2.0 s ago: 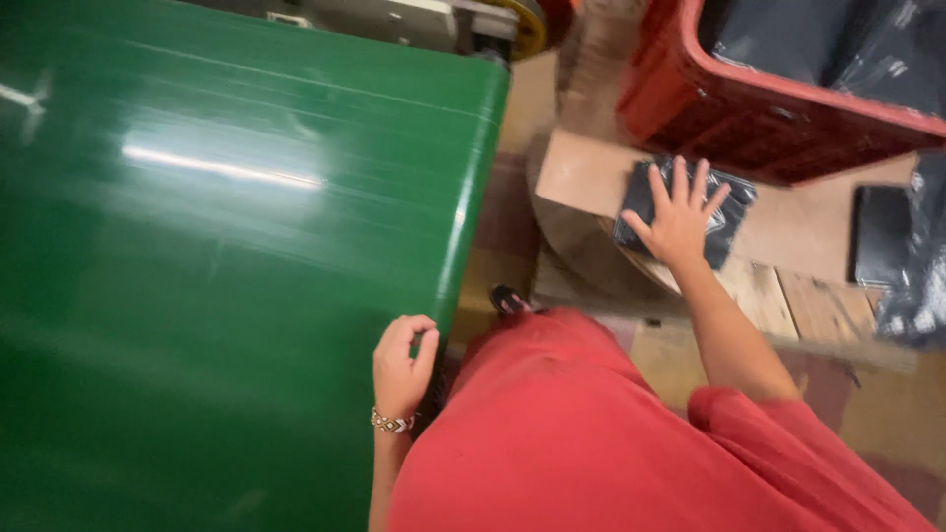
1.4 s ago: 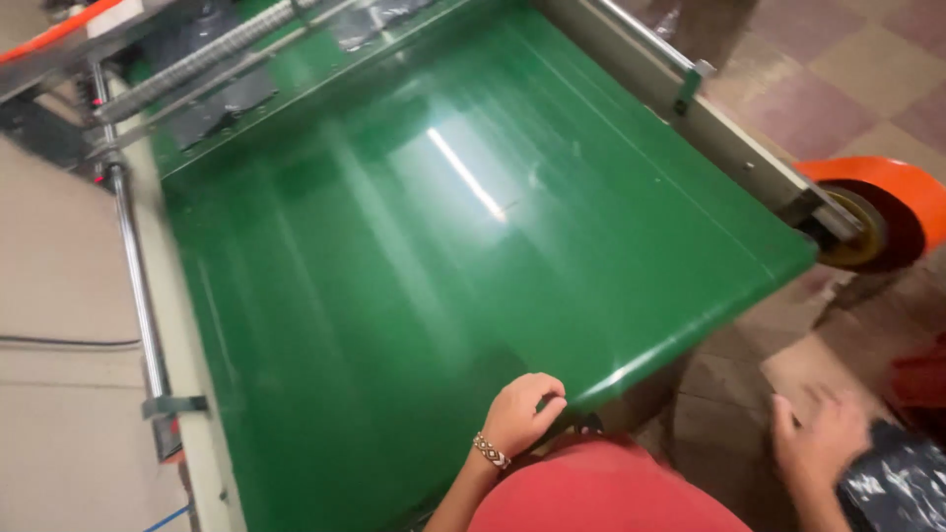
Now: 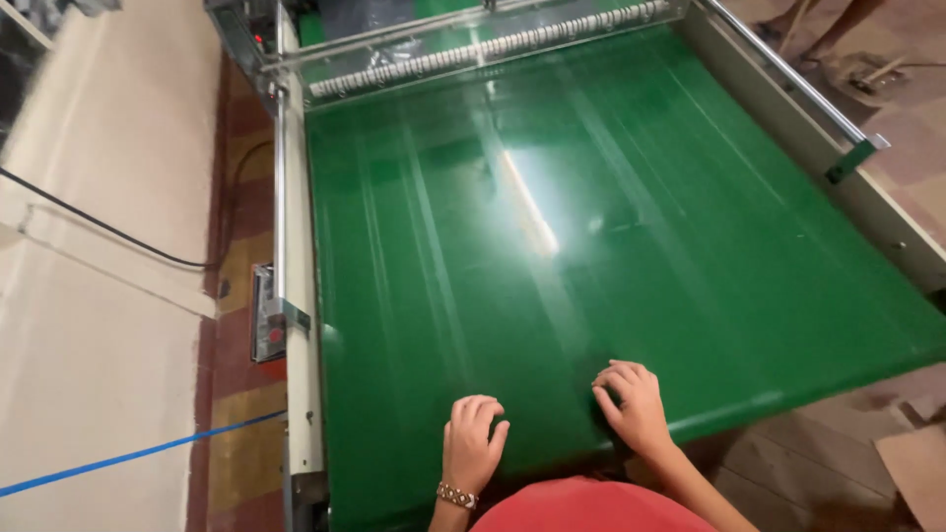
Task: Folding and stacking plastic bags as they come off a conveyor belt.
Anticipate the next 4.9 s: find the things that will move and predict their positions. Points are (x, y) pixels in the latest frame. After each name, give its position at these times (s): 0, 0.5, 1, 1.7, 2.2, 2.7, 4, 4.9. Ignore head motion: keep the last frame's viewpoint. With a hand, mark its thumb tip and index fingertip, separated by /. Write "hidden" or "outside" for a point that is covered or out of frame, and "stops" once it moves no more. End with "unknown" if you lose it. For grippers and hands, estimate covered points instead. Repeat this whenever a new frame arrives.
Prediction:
dark gray plastic bag: hidden (586, 60) (586, 60) (716, 264) (727, 260) (755, 289) (648, 274) (681, 295)
left hand: (505, 424)/(501, 416) (583, 418)/(581, 412) (666, 436)/(666, 410) (688, 437)/(720, 384) (715, 392)/(720, 398) (726, 394)/(722, 391) (642, 273)/(644, 274) (668, 309)/(649, 273)
right hand: (596, 389)/(598, 391) (678, 374)/(678, 370) (754, 344)/(774, 322) (810, 344)/(861, 333) (833, 345)/(859, 352) (865, 385)/(836, 356) (661, 230)/(659, 212) (660, 300)/(656, 267)

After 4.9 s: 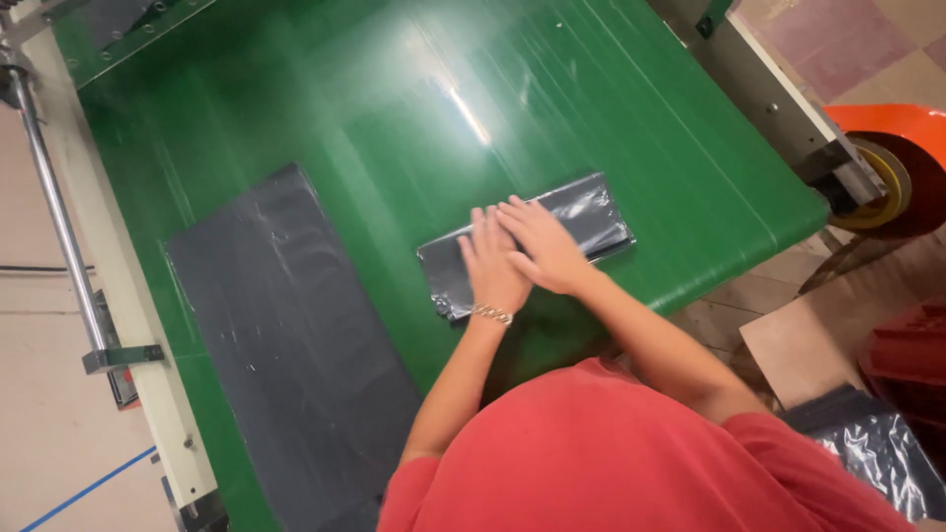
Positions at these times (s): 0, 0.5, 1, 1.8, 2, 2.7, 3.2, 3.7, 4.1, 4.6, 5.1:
dark gray plastic bag: (529, 245) (523, 246) (558, 247) (568, 238) stops
dark gray plastic bag: (293, 352) (293, 352) (293, 352) (293, 352) (294, 357) (269, 370) (284, 369) (316, 312) (302, 313) (290, 341) (302, 350)
left hand: (527, 256)/(498, 222) (491, 311)/(478, 300) (500, 233)/(512, 258) (502, 368)/(456, 332) (445, 463)/(404, 413) outside/(275, 505) (199, 426)/(191, 422) (197, 313)/(183, 315) (282, 325)/(271, 312) (150, 367)/(210, 334) (222, 370)/(195, 365)
right hand: (506, 257)/(499, 217) (535, 268)/(524, 228) (574, 290)/(563, 291) (526, 366)/(510, 345) (473, 433)/(422, 417) (396, 479)/(385, 438) (369, 332)/(375, 328) (339, 228)/(346, 222) (319, 237)/(324, 206) (324, 324)/(298, 329) (342, 372)/(336, 365)

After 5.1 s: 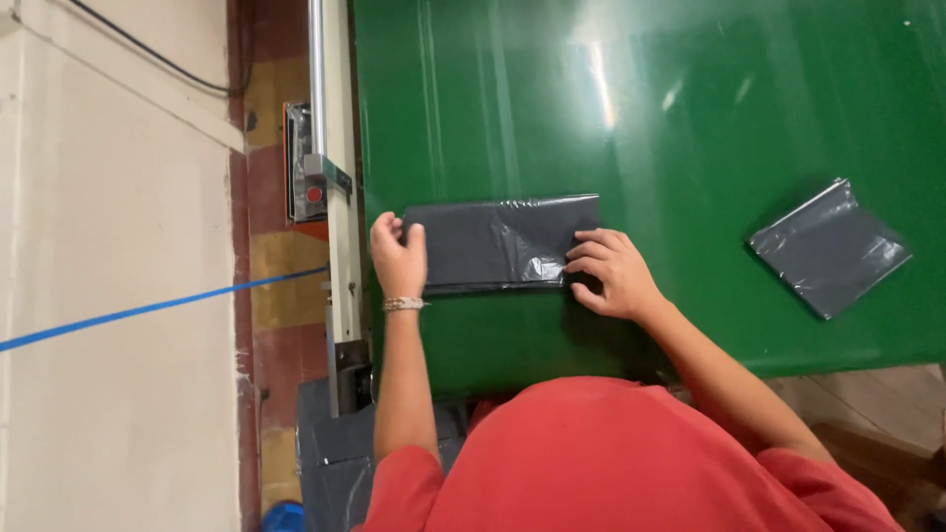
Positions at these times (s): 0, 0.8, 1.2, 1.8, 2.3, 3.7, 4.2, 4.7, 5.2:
dark gray plastic bag: (829, 248) (829, 248) (829, 248) (829, 248) (829, 248) (855, 282) outside outside outside
dark gray plastic bag: (501, 244) (508, 239) (539, 288) (559, 254) (647, 272) (852, 265) outside outside outside
left hand: (420, 229)/(397, 213) (449, 289)/(442, 288) (517, 296)/(513, 305) (528, 235)/(509, 242) (628, 263)/(614, 250) (861, 247)/(858, 229) outside (900, 369)/(903, 355) (879, 360)/(885, 347)
right hand: (569, 282)/(566, 272) (501, 292)/(497, 239) (525, 343)/(511, 334) (577, 270)/(569, 270) (673, 306)/(697, 282) (900, 279)/outside outside outside outside

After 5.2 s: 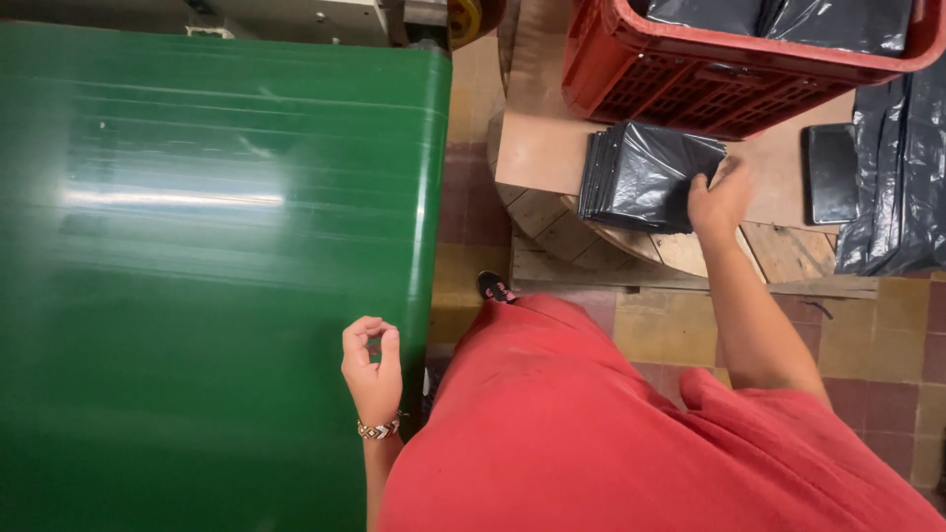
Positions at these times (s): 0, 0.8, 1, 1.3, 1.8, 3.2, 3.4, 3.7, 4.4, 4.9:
dark gray plastic bag: hidden hidden hidden hidden hidden (25, 275) (25, 275) (258, 263) (285, 304) (295, 273)
left hand: (388, 330)/(377, 322) (383, 344)/(378, 335) (378, 352)/(373, 345) (366, 388)/(362, 379) (333, 497)/(335, 508) (398, 406)/(372, 410) (413, 370)/(362, 351) (406, 349)/(376, 332) (327, 432)/(315, 426) (181, 360)/(181, 369)
right hand: (700, 174)/(725, 157) (590, 186)/(611, 135) (593, 185)/(611, 134) (550, 199)/(556, 163) (334, 368)/(318, 358) (364, 254)/(350, 228) (346, 200)/(337, 156) (380, 201)/(389, 157) (354, 169)/(367, 205) (207, 222)/(228, 181)

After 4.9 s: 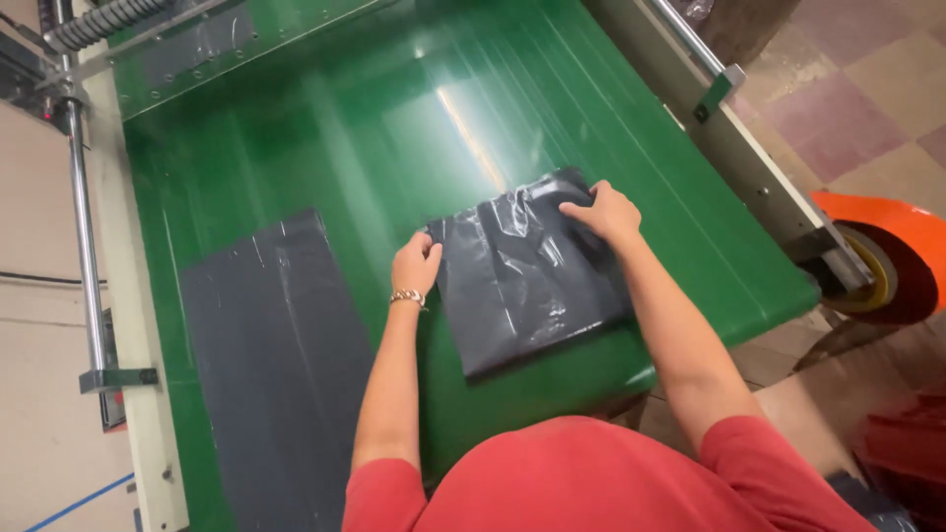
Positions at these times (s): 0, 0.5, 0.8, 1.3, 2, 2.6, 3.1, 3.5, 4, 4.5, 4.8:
dark gray plastic bag: (529, 273) (522, 278) (517, 275) (538, 307) (544, 304) (570, 316) (591, 312) stops
dark gray plastic bag: (278, 377) (278, 377) (278, 377) (278, 377) (278, 377) (278, 377) (278, 377) (278, 377) (293, 372) (303, 365) (298, 318)
left hand: (440, 246)/(431, 248) (433, 253)/(428, 257) (507, 266)/(502, 260) (417, 299)/(460, 292) (545, 323)/(515, 283) (555, 376)/(543, 369) (548, 296)/(531, 302) (554, 290)/(530, 294) (423, 512)/(394, 457) outside/(262, 516) (176, 361)/(164, 357)
right hand: (558, 205)/(589, 196) (553, 209)/(582, 190) (553, 198)/(560, 184) (617, 300)/(608, 291) (516, 313)/(522, 268) (548, 390)/(532, 366) (615, 343)/(609, 336) (625, 337)/(631, 324) (451, 474)/(405, 448) (377, 479)/(367, 469) (317, 298)/(323, 298)

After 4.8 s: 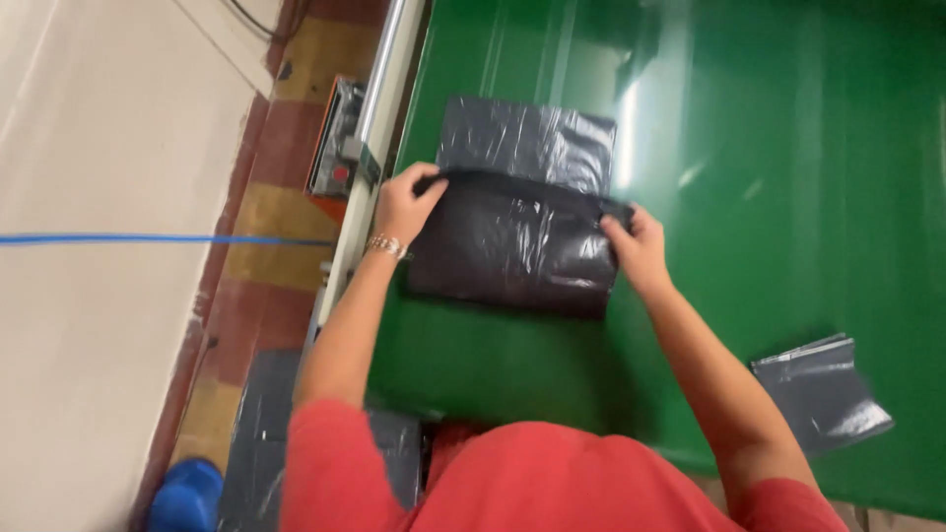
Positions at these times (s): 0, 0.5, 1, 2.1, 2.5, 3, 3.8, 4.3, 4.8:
dark gray plastic bag: (517, 214) (527, 211) (524, 203) (512, 238) (540, 284) (551, 289) (572, 289) (805, 395) (785, 387)
left hand: (444, 190)/(439, 180) (476, 122)/(466, 117) (505, 149)/(506, 153) (451, 268)/(446, 265) (520, 346)/(513, 339) (537, 275)/(515, 276) (597, 298)/(588, 286) (838, 375)/(814, 362) (819, 380)/(813, 357)
right hand: (603, 223)/(608, 226) (595, 139)/(619, 125) (586, 149)/(598, 133) (555, 292)/(548, 256) (507, 351)/(499, 336) (579, 312)/(570, 307) (619, 341)/(633, 320) (850, 447)/(927, 454) (818, 426)/(892, 419)

